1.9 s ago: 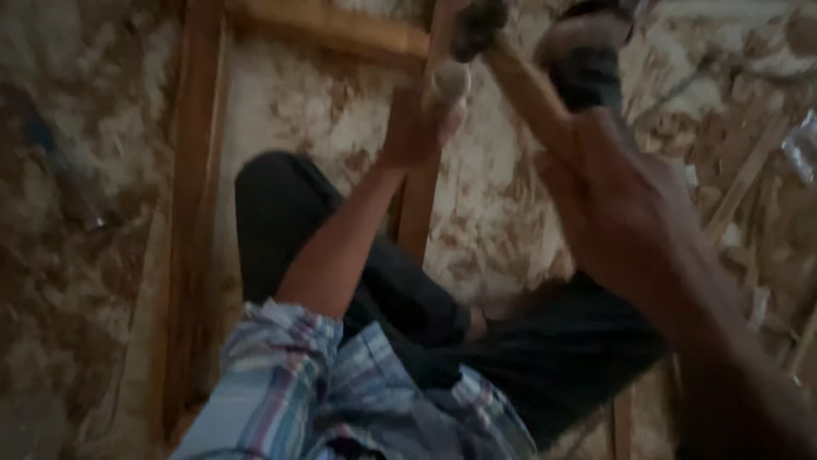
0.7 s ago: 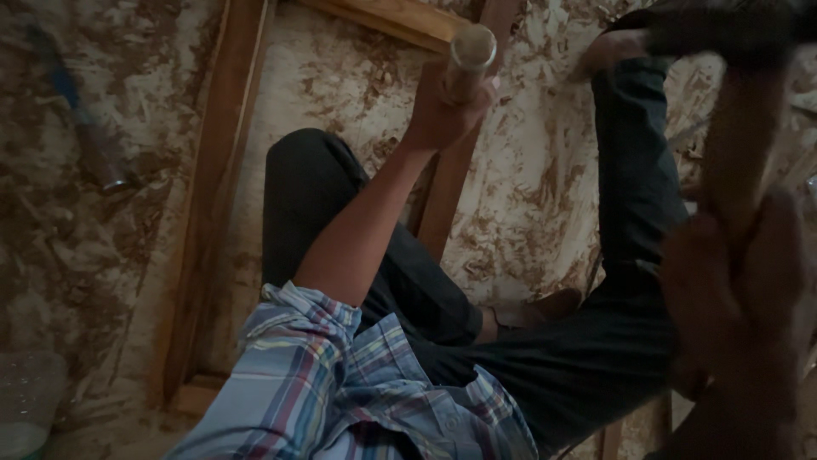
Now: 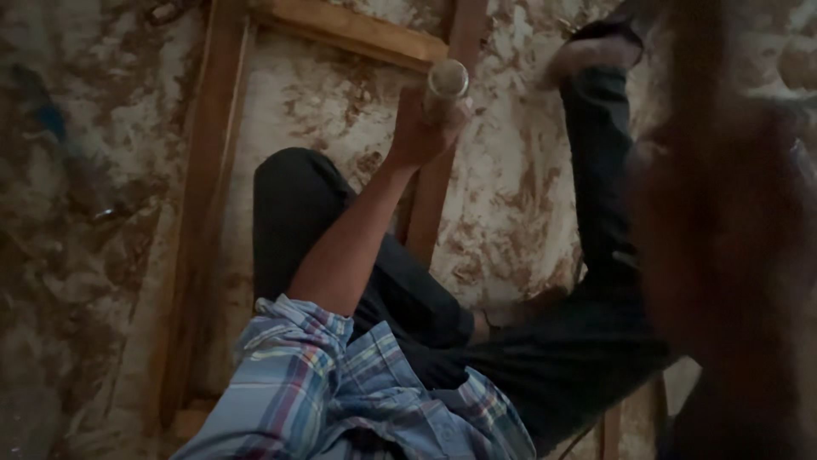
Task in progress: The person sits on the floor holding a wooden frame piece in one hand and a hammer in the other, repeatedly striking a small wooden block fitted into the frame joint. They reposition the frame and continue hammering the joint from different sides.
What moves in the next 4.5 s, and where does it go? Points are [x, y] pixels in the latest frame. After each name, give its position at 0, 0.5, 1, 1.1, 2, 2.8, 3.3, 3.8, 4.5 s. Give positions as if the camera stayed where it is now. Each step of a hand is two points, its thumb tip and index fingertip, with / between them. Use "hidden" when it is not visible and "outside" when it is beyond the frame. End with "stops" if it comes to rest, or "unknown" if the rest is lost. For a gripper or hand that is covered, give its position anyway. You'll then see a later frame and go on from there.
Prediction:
wooden-handled hammer: [697, 77] [681, 142] [657, 147] [650, 140] [738, 134] [662, 159] [634, 113] [588, 43] outside
wide chisel with blue neck and wooden handle: [438, 106] [424, 88] [432, 84] [431, 84] [420, 92] [425, 59] [409, 51] [414, 70] [409, 66]
left hand: [463, 102]/[455, 113] [455, 90]/[450, 87] [461, 89]/[456, 87] [461, 88]/[453, 89] [453, 79]/[442, 87] [459, 57]/[452, 54] [444, 54]/[435, 55] [452, 67]/[435, 76] [445, 65]/[428, 76]
right hand: [649, 179]/[656, 153] [637, 200]/[638, 183] [628, 194]/[630, 185] [616, 190]/[626, 177] [658, 160]/[656, 150] [644, 187]/[627, 171] [606, 165]/[595, 148] [577, 137]/[611, 122] [596, 115]/[623, 79]

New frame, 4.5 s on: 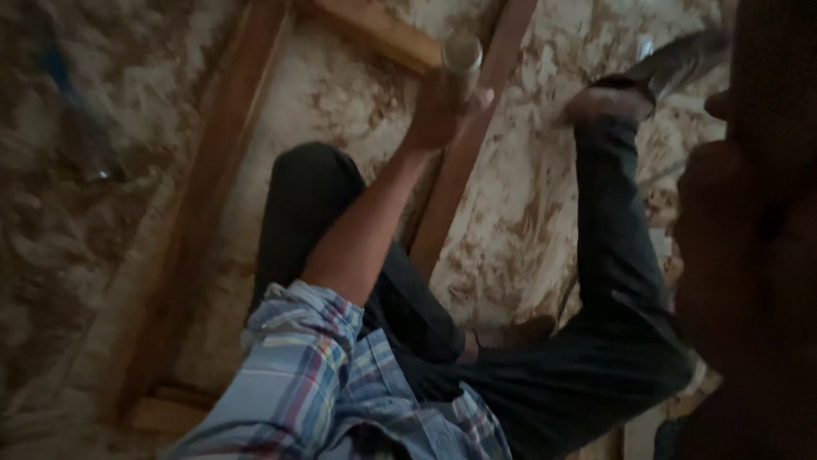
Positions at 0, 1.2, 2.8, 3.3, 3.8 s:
wooden-handled hammer: [776, 89] [709, 199] [628, 264] [630, 268] [669, 239]
wide chisel with blue neck and wooden handle: [451, 87] [471, 103] hidden hidden [484, 67]
left hand: [487, 93]/[467, 99] [499, 111]/[498, 92] unknown
right hand: [674, 179]/[701, 150] [661, 248]/[664, 240] [622, 270]/[601, 271] [626, 277]/[605, 275] [661, 263]/[643, 251]

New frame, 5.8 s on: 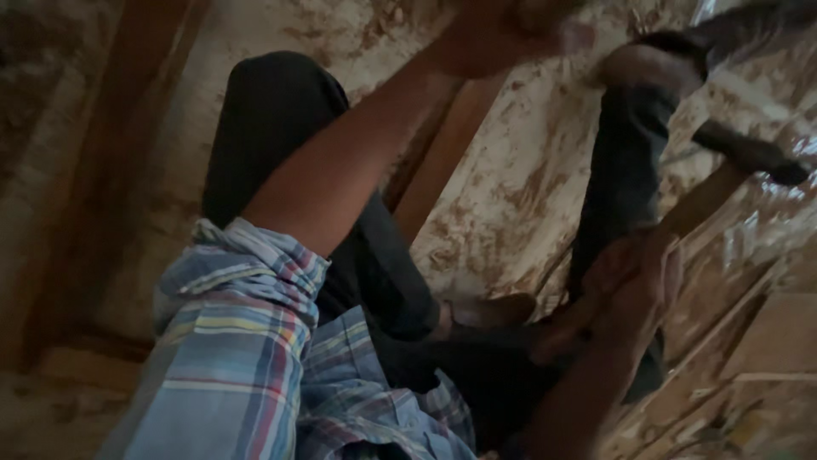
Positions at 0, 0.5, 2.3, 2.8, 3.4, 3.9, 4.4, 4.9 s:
wooden-handled hammer: [677, 224] [676, 216] [695, 239] [678, 231] [672, 223] [685, 224] [696, 225] [676, 118]
wide chisel with blue neck and wooden handle: [536, 15] hidden hidden [507, 12] [526, 7] [520, 13] [514, 23] [477, 44]
right hand: [677, 237]/[639, 249] [674, 231]/[640, 234] [705, 249]/[672, 255] [685, 241]/[652, 239] [682, 230]/[644, 232] [691, 238]/[653, 233] [694, 236]/[657, 240] [660, 185]/[695, 178]

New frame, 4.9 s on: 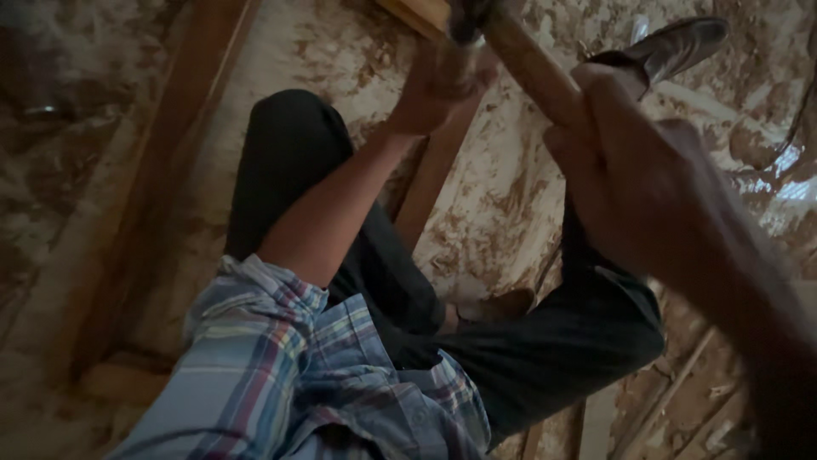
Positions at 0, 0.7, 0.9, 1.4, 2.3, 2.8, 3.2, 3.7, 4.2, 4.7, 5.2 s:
wooden-handled hammer: [551, 92] [668, 66] [673, 74] [590, 32] [561, 44] [742, 103] [727, 139] [698, 145] [681, 144] [682, 153] [667, 140]
wide chisel with blue neck and wooden handle: [447, 79] [445, 65] [444, 62] [428, 56] [456, 66] [459, 65] [433, 56] [432, 58] [457, 79] [447, 70] [443, 65]
left hand: [482, 86]/[484, 67] [483, 72]/[488, 39] [476, 68]/[481, 41] [464, 58]/[452, 68] [497, 91]/[498, 34] [495, 84]/[496, 26] [473, 54]/outside [467, 59]/[457, 63] [487, 84]/[479, 20] [476, 74]/[470, 64] [479, 75]/[468, 27]
right hand: [551, 133]/[574, 127] [664, 134]/[687, 124] [666, 142]/[691, 127] [580, 89]/[612, 79] [577, 107]/[592, 102] [653, 181]/[667, 175] [684, 188]/[693, 179] [673, 201]/[674, 194] [657, 185]/[670, 180] [660, 201]/[667, 195] [651, 199]/[654, 201]

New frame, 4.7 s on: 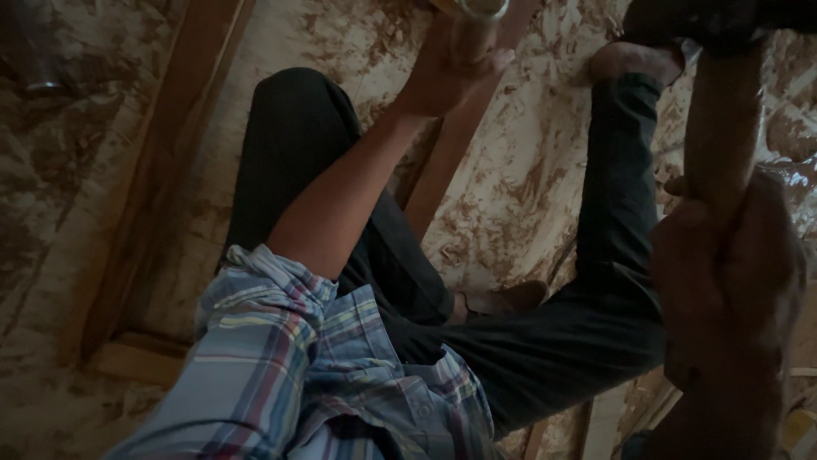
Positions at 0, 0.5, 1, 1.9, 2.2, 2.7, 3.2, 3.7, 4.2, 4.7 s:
wooden-handled hammer: [719, 153] [703, 140] [574, 104] [629, 38] [656, 68] [669, 122] outside [715, 213] outside outside
wide chisel with blue neck and wooden handle: [466, 54] [461, 49] [460, 44] [482, 60] [499, 73] [508, 82] [502, 88] [434, 27] [420, 71] [434, 79]
left hand: [496, 58]/[490, 48] [499, 60]/[490, 7] [496, 53]/[500, 5] [515, 81]/[525, 30] [522, 94]/[527, 35] [536, 95]/[552, 55] [532, 112]/[545, 71] [472, 29]/outside [462, 79]/[462, 74] [469, 76]/[448, 69]
right hand: [690, 205]/[697, 197] [680, 202]/[683, 204] [567, 143]/[590, 109] [630, 139]/[648, 122] [627, 161]/[641, 147] [644, 197]/[649, 205] [687, 181]/[695, 180] [652, 284]/[635, 265] [621, 250]/[591, 248] [609, 253]/[583, 251]

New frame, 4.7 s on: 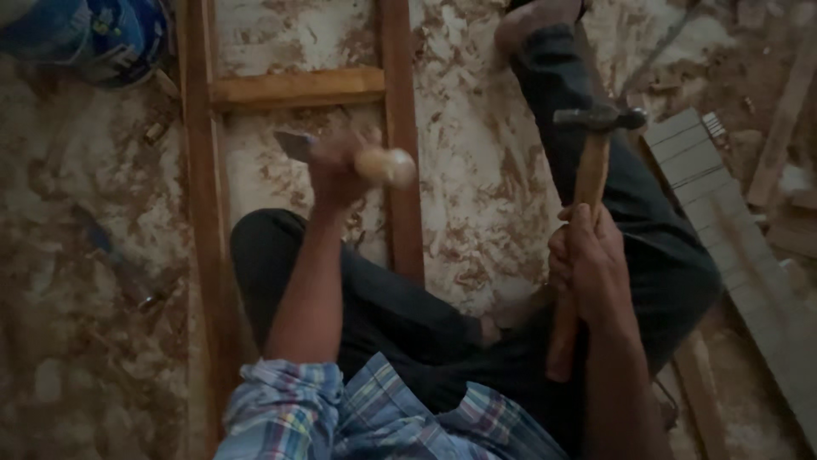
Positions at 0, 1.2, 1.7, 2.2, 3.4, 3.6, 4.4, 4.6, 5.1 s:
wooden-handled hammer: [587, 204] [528, 227] [516, 196] [492, 157] [478, 203] stops
wide chisel with blue neck and wooden handle: [345, 156] [493, 247] [504, 231] hidden hidden hidden hidden hidden [489, 191]
wooden frame with crossbar: [299, 89] [299, 89] [299, 89] [299, 89] [282, 194] [303, 291] [318, 383] [323, 382] [330, 401]
left hand: [369, 135]/[352, 142] [496, 279]/[508, 282] [222, 269]/[200, 268] [174, 400]/[159, 417] [182, 391]/[165, 400] [179, 397]/[164, 405] [174, 402]/[176, 409] [161, 404]/[166, 404] [147, 401]/[144, 410]
right hand: [584, 205]/[565, 215] [501, 232]/[520, 217] [495, 204]/[526, 177] [493, 173]/[512, 151] [291, 190]/[294, 188] [314, 234]/[327, 240] [340, 159]/[350, 140] [344, 168]/[355, 148] [340, 167]/[345, 142]

